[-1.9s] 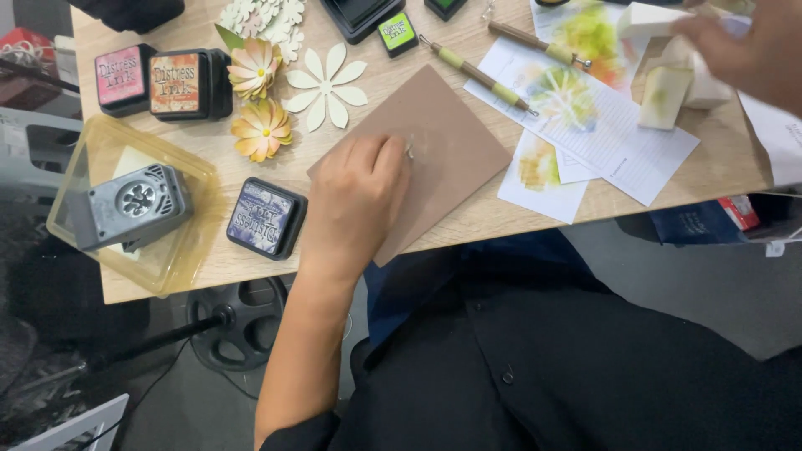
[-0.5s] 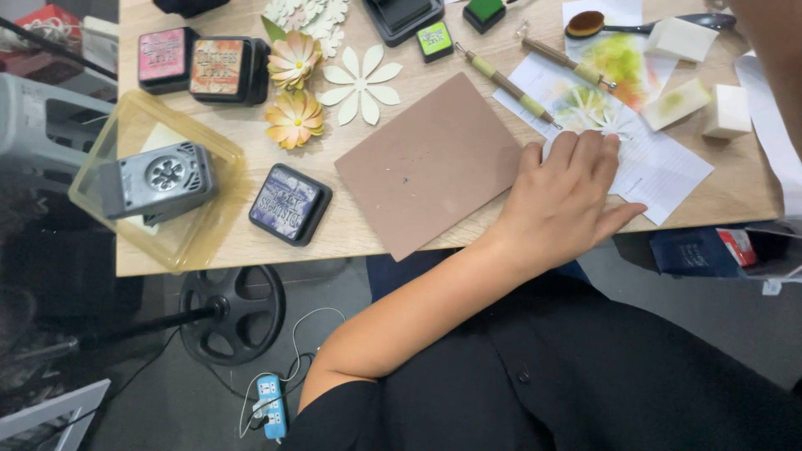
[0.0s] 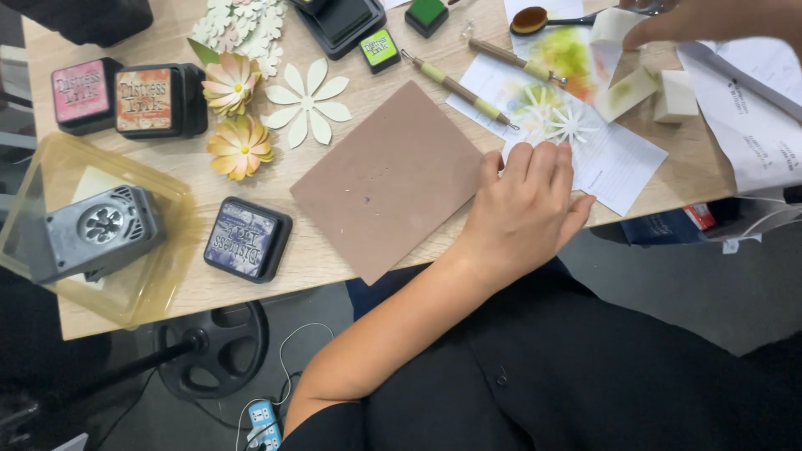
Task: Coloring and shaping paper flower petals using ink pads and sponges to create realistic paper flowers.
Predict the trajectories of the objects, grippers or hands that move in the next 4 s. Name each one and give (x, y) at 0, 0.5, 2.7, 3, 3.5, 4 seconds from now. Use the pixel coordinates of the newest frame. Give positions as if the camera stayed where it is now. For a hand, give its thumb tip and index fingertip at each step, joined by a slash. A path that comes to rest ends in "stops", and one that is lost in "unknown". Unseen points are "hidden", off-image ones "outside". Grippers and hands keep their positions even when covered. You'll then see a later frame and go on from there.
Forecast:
small thin-petaled paper flower: (570, 125) (570, 125) (570, 125) (570, 125) (570, 125) (563, 144)
green-stained sponge wedge: (628, 93) (628, 93) (593, 54) (580, 132) (591, 116) (587, 142)

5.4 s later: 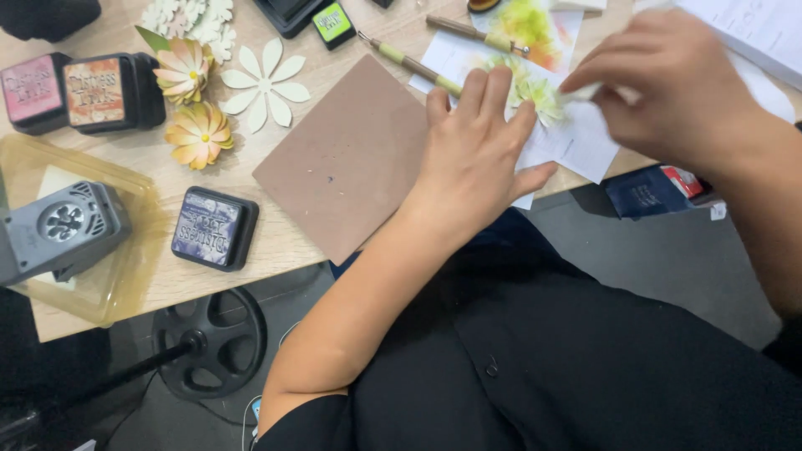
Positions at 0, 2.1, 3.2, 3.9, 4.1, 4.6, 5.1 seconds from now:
small thin-petaled paper flower: (539, 100) (553, 121) (553, 121) (551, 118) (544, 117) stops
green-stained sponge wedge: (581, 91) (559, 108) (731, 32) (634, 102) (568, 123) (595, 105) (576, 93)
left hand: (553, 165)/(521, 110) (622, 236)/(574, 205) (555, 81)/(601, 62) (556, 92)/(519, 103) (527, 104)/(508, 100) (520, 105)/(509, 96) (515, 116)/(523, 99)
right hand: (609, 76)/(576, 84) (573, 86)/(555, 91) (740, 34)/(746, 16) (632, 104)/(634, 86) (594, 114)/(575, 112) (623, 86)/(581, 100) (584, 102)/(571, 92)

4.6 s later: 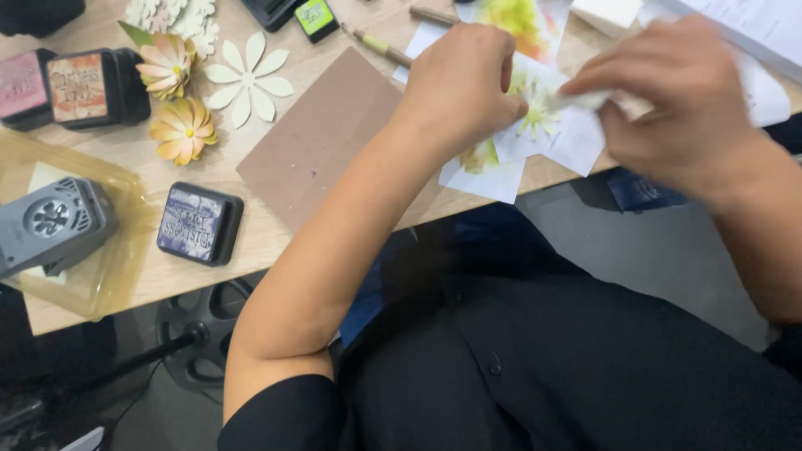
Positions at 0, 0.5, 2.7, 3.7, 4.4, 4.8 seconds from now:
small thin-petaled paper flower: (536, 113) (532, 117) (523, 107) (523, 107) stops
green-stained sponge wedge: (581, 98) (565, 85) hidden (529, 73) (574, 112) (577, 80)
left hand: (507, 98)/(495, 89) (501, 110)/(509, 92) (535, 164)/(518, 123) stops
right hand: (610, 79)/(567, 93) (572, 94)/(560, 84) unknown

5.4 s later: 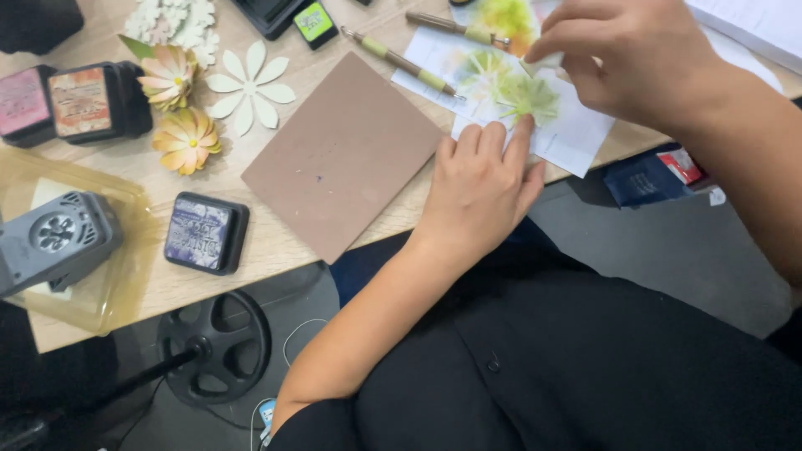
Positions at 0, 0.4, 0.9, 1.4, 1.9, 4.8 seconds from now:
green-stained sponge wedge: (545, 63) (524, 72) (553, 94) (552, 102) (548, 127) hidden
blue-labeled ink pad lid: (202, 233) (202, 233) (202, 233) (202, 233) (202, 233) (371, 130)
dark blue ink pad base: (209, 236) (209, 236) (209, 236) (209, 236) (209, 236) (374, 140)
left hand: (541, 157)/(525, 115) (541, 155)/(527, 116) (545, 157)/(529, 110) (541, 158)/(515, 118) (546, 163)/(518, 100) (392, 159)/(357, 99)
right hand: (559, 52)/(536, 72) (538, 55)/(515, 82) (572, 91)/(551, 95) (567, 91)/(556, 92) (566, 120)/(551, 123) unknown

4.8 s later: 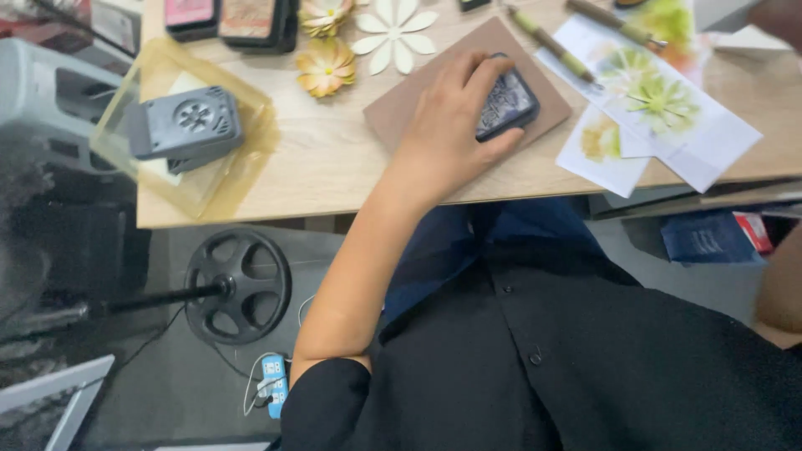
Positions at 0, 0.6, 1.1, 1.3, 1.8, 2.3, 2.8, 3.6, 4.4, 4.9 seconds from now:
small thin-petaled paper flower: (662, 100) (662, 100) (662, 100) (662, 100) (662, 100) (666, 106) (675, 102) (689, 95) (689, 100) (682, 102)
white sponge wedge: hidden (573, 45) (499, 79) (519, 57) (699, 101) (669, 127) (585, 63) (682, 130) (676, 88) (649, 93)
blue-labeled ink pad lid: (504, 100) (490, 61) (381, 125) (378, 119) stops
dark blue ink pad base: (509, 108) (501, 86) stops
left hand: (516, 131)/(505, 66) (513, 68)/(498, 17) (410, 131)/(394, 105) (505, 133)/(490, 119) (656, 166)/(635, 105) (652, 170)/(634, 106) (653, 168)/(604, 128) (648, 169)/(647, 110) stops

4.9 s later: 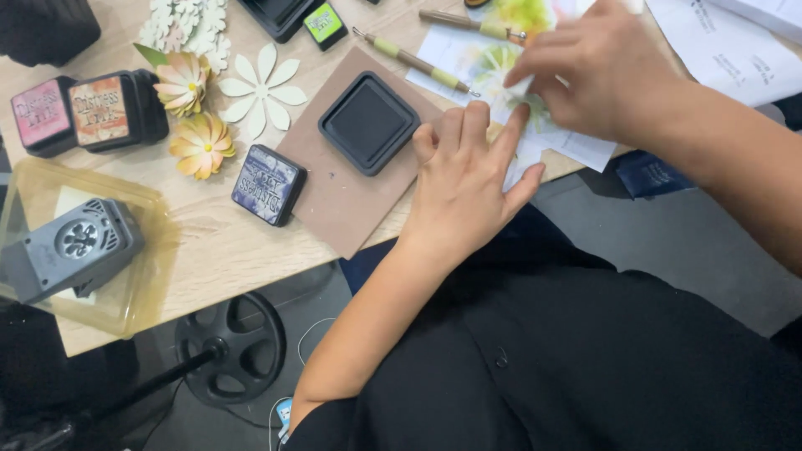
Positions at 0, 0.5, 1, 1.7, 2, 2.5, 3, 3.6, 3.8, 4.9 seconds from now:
small thin-petaled paper flower: (536, 105) (544, 104) (540, 101) (542, 97) (549, 101) (555, 99) (530, 103) hidden hidden (517, 91)
white sponge wedge: (523, 85) (544, 68) (559, 90) (570, 120) (617, 101) (609, 110) (576, 76) (465, 75) (383, 99) (537, 72)
left hand: (538, 165)/(516, 108) (538, 164)/(517, 108) (537, 165)/(515, 110) (539, 167)/(519, 108) (530, 151)/(521, 107) (531, 127)/(549, 85) (557, 151)/(518, 75) (523, 142)/(507, 123) (521, 143)/(504, 116) (521, 143)/(513, 105)
right hand: (546, 64)/(521, 80) (544, 55)/(528, 69) (592, 69)/(563, 83) (599, 105)/(571, 118) (615, 104)/(613, 85) (620, 107)/(605, 104) (569, 85)/(572, 68) (472, 70)/(466, 64) (390, 98)/(376, 96) (549, 55)/(542, 65)

